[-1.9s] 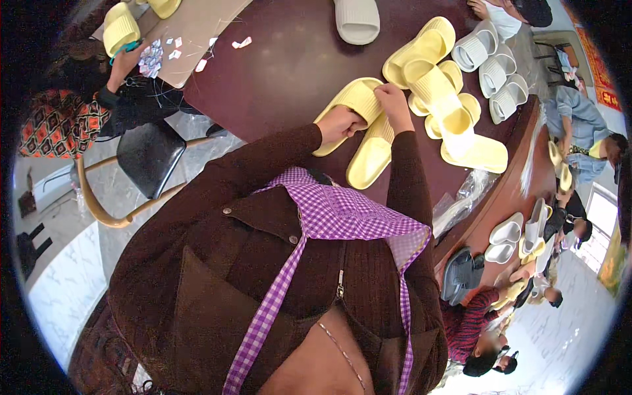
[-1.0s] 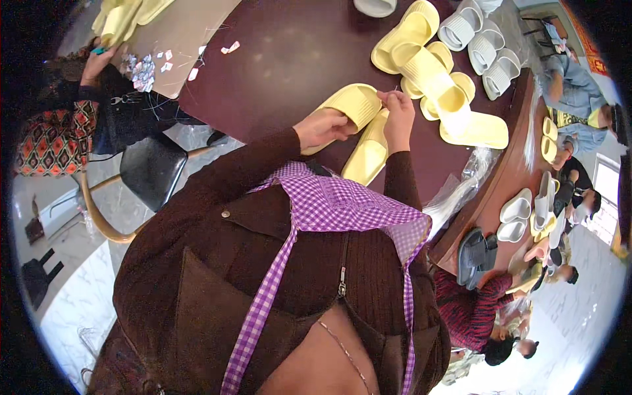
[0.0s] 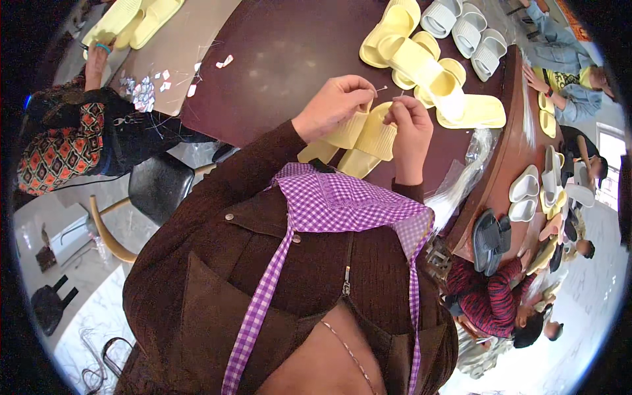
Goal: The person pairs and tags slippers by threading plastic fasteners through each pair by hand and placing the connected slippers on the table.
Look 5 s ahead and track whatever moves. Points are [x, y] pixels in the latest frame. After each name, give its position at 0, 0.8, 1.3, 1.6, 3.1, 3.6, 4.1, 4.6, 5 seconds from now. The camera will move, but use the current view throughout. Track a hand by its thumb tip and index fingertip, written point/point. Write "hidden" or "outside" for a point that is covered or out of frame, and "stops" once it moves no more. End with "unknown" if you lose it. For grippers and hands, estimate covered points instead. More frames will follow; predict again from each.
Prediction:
yellow slipper: [336, 133] [339, 137] [339, 136] [340, 135] [526, 167] [536, 157] stops
yellow slipper: [370, 141] [369, 152] [368, 153] [367, 152] [537, 180] [547, 182] stops
yellow slipper: hidden hidden hidden hidden [304, 31] [290, 44] [292, 43] [287, 62] [321, 130]
yellow slipper: hidden hidden hidden hidden outside [276, 8] [273, 6] [302, 16] [385, 124]
thin plastic fastener: [382, 90] [381, 102] [381, 104] [380, 107] hidden hidden hidden hidden hidden
left hand: [371, 94]/[376, 95] [379, 96]/[382, 98] [377, 99]/[380, 102] [377, 103]/[379, 107] [320, 125]/[321, 127] [309, 61]/[305, 62] [286, 57]/[271, 55] [267, 72]/[261, 67] [301, 108]/[305, 95]
right hand: [400, 104]/[397, 101] [386, 109]/[386, 105] [386, 111]/[387, 107] [385, 112]/[386, 107] [538, 189]/[547, 192] [387, 121]/[384, 114] [364, 160]/[361, 155] [374, 150]/[371, 144] [418, 121]/[414, 112]

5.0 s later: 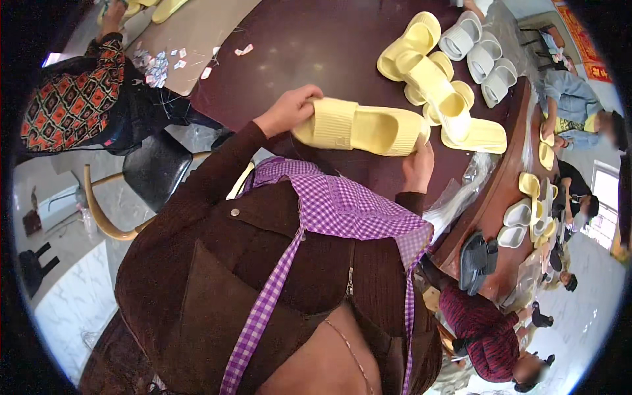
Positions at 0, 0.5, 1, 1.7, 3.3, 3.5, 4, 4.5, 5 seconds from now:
yellow slipper: [334, 125] [334, 116] [337, 121] [347, 115] stops
yellow slipper: [392, 131] [392, 148] [412, 162] [392, 141] stops
thin plastic fastener: hidden hidden hidden hidden hidden [409, 209] [376, 154] [366, 154] [350, 170]
left hand: [314, 103]/[319, 91] [307, 93]/[310, 82] [337, 81]/[341, 76] [179, 169]/[186, 172] [319, 108]/[328, 93] [334, 110]/[340, 98] [369, 143]/[373, 144] [360, 138]/[363, 141] [333, 149]/[334, 153]
right hand: [423, 134]/[420, 125] [424, 168]/[422, 163] [445, 148]/[449, 143] [420, 216]/[421, 214] [431, 193]/[427, 194] [416, 196]/[414, 194] [384, 170]/[385, 168] [376, 164]/[378, 161] [372, 179]/[374, 176]

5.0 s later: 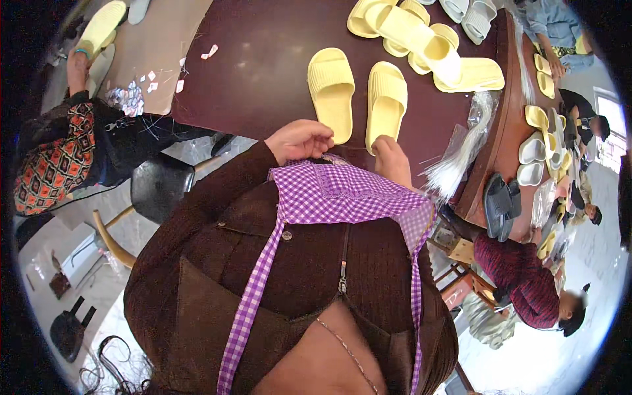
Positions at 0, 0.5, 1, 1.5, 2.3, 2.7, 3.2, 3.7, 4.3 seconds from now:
yellow slipper: [386, 105] [386, 105] [386, 106] [386, 104] [385, 102] [381, 104] [381, 104] [375, 106] [371, 111]
thin plastic fastener: [353, 147] [355, 151] [371, 122] hidden hidden hidden [394, 69] [359, 51] [350, 48]
left hand: [330, 129]/[332, 133] [339, 135]/[339, 139] [358, 115]/[358, 120] [348, 114]/[350, 121] [349, 92]/[350, 100] [348, 91]/[351, 98] [345, 86]/[348, 94] [352, 90]/[352, 98] [353, 97]/[353, 107]
right hand: [378, 151]/[378, 147] [375, 152]/[373, 146] [385, 116]/[384, 114] [382, 125]/[380, 120] [385, 111]/[382, 101] [413, 95]/[414, 90] [396, 74]/[397, 74] [365, 55]/[363, 54] [361, 56]/[360, 57]

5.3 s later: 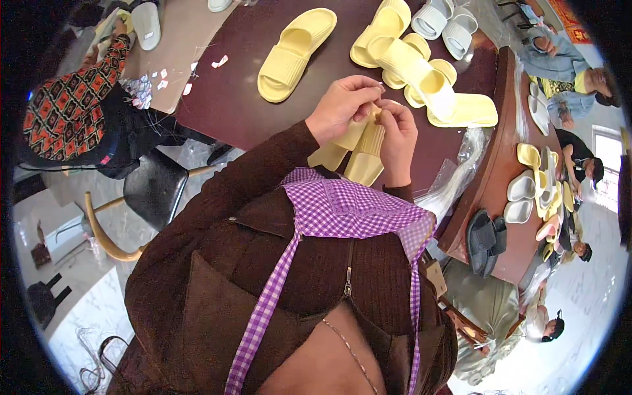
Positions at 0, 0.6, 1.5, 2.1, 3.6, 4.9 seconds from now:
thin plastic fastener: [379, 93] [386, 100] [384, 105] stops
left hand: [377, 91]/[381, 91] [384, 101]/[385, 100] [379, 105]/[382, 104] [379, 109]/[379, 107] stops

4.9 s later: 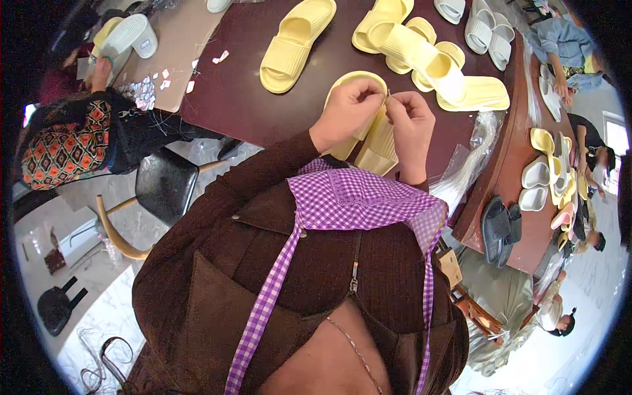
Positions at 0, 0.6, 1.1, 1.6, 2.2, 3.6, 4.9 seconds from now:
yellow slipper: [351, 131] [351, 134] [352, 133] [356, 118] [539, 171] stops
yellow slipper: [379, 146] [377, 148] [377, 149] [386, 148] [552, 195] stops
yellow slipper: [283, 60] [283, 60] [283, 60] [283, 60] [283, 60] [299, 69] [293, 98]
yellow slipper: [309, 20] [309, 20] [309, 20] [309, 20] [309, 20] [319, 32] [390, 82]
left hand: [379, 98]/[382, 95] [380, 95]/[384, 95] [381, 96]/[384, 93] [382, 106]/[385, 105] [317, 67]/[311, 52] [279, 83]/[282, 77] [275, 131]/[281, 123]

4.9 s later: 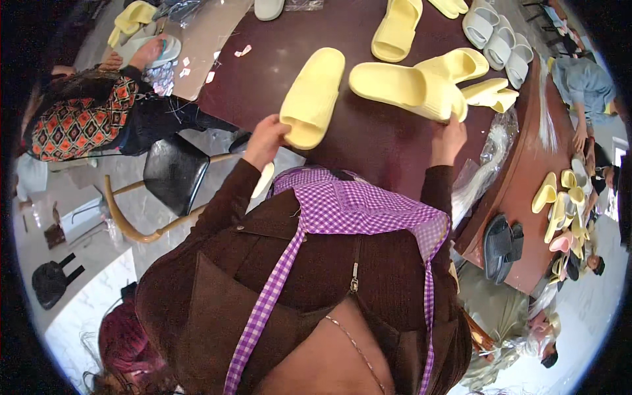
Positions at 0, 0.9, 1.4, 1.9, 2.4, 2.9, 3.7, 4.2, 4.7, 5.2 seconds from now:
yellow slipper: [313, 98] [373, 84] [347, 93] stops
yellow slipper: [408, 91] [359, 122] [372, 119] [383, 119] stops
thin plastic fastener: hidden hidden hidden [421, 197] [432, 184] [444, 181] [393, 157] [406, 150] [356, 157] [374, 129]
left hand: [293, 129]/[299, 122] [365, 99]/[363, 93] [363, 104]/[354, 103] [376, 131]/[376, 122] [432, 177]/[440, 178] [440, 180]/[441, 178] [402, 139]/[401, 141] [392, 154]/[389, 153] [335, 150]/[335, 148] [357, 132]/[358, 130]
right hand: [448, 112]/[444, 109] [436, 201]/[434, 198] [454, 177]/[452, 184] [434, 185]/[430, 189] [431, 184]/[428, 186] [469, 187]/[472, 189] [468, 168]/[474, 167] [426, 144]/[421, 146] [373, 161]/[373, 168] [384, 127]/[382, 131]

